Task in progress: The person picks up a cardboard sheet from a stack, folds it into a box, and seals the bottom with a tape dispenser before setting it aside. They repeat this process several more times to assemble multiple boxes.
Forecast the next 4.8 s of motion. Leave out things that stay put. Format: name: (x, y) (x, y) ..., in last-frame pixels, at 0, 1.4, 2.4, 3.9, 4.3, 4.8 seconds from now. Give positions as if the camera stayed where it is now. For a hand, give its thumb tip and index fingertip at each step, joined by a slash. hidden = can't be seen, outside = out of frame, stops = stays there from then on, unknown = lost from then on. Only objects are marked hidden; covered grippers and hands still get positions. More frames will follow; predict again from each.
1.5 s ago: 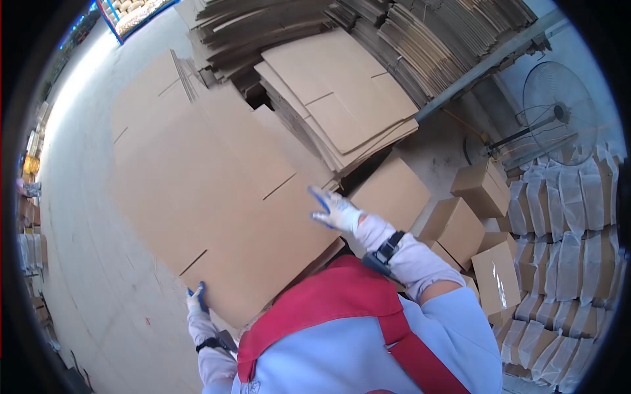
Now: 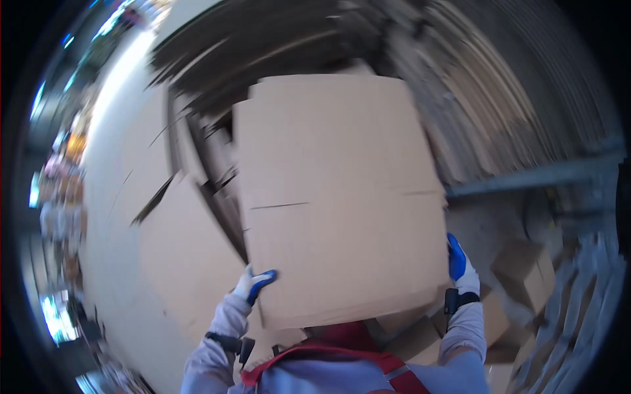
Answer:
bundle of flat cardboard sheets: (340, 197) (213, 277) (207, 274) stops
bundle of flat cardboard sheets: hidden (320, 179) (345, 145) (336, 163) (329, 156) (338, 151)
left hand: (273, 274)/(269, 260) (190, 308)/(172, 295) (224, 277)/(205, 260) (214, 263)/(194, 249) (212, 265)/(194, 249) (218, 263)/(195, 249)
right hand: (450, 245)/(444, 242) (377, 276)/(377, 275) (475, 135)/(463, 128) (362, 229)/(360, 234) (365, 216)/(354, 215) (420, 201)/(406, 194)

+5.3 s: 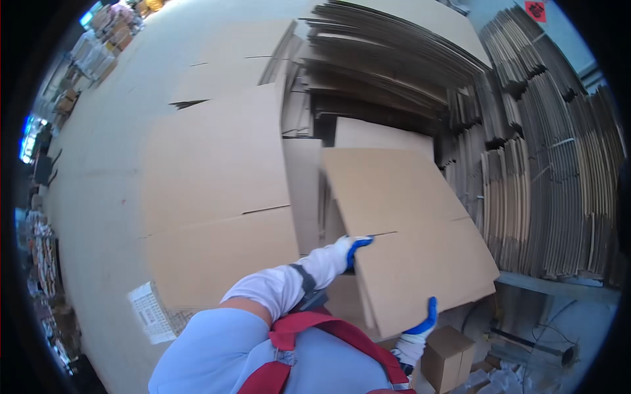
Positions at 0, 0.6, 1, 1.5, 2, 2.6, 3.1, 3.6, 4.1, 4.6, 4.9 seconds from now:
bundle of flat cardboard sheets: (409, 229) (269, 199) (210, 233) stops
orange and blue tape dispenser: hidden hidden hidden outside outside outside outside outside (193, 391) (192, 391) (168, 379)
left hand: (370, 236)/(372, 235) (181, 230)/(193, 215) (171, 259)/(150, 235) outside outside outside outside outside outside outside outside
right hand: (433, 301)/(426, 288) (291, 345)/(284, 332) (237, 282)/(239, 263) (191, 301)/(183, 294) outside outside (168, 393)/(172, 392) (185, 393)/outside (185, 381)/(191, 387) (184, 380)/(187, 383) (173, 379)/(169, 372)

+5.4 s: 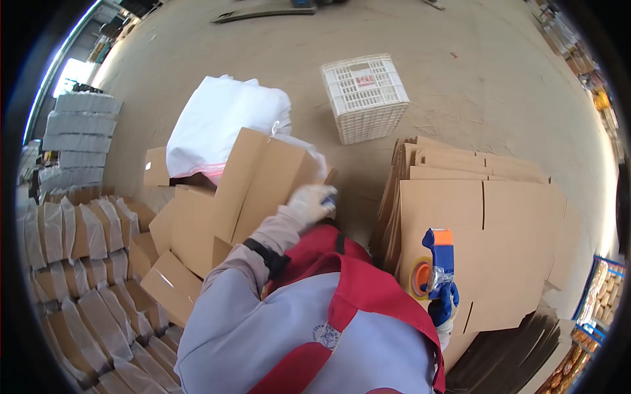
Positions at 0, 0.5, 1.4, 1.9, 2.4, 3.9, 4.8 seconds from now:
foldable cardboard box blank: (478, 251) (478, 251) (478, 251) (478, 251) (476, 262) (514, 314) (531, 329)
orange and blue tape dispenser: (434, 266) (396, 211) (354, 204) (406, 267) (432, 353) hidden hidden
taped cardboard box: (261, 189) (268, 181) (243, 158) (281, 139) hidden hidden hidden
left hand: (328, 206)/(330, 192) (272, 159)/(275, 139) (269, 156)/(276, 142) (445, 186)/(460, 155) (420, 195)/(437, 181) unknown
right hand: (442, 286)/(437, 281) (411, 233)/(404, 233) (363, 244)/(363, 232) (398, 299)/(399, 285) (439, 352)/(436, 348) outside/(514, 391) (553, 390)/(550, 388)

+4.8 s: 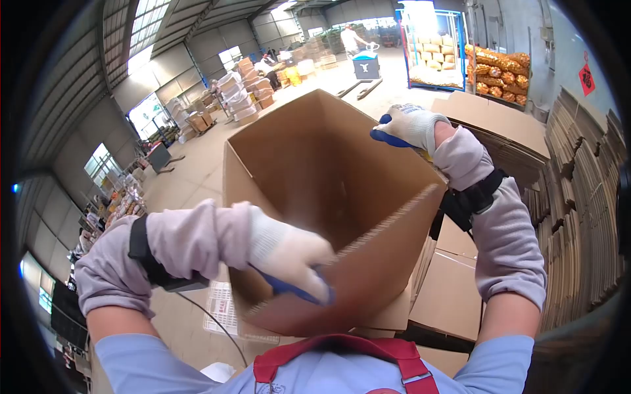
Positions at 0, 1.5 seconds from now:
foldable cardboard box blank: (325, 212) (312, 220)
left hand: (330, 297)/(307, 284) (254, 144)/(262, 130)
right hand: (374, 135)/(388, 135) (336, 193)/(327, 184)

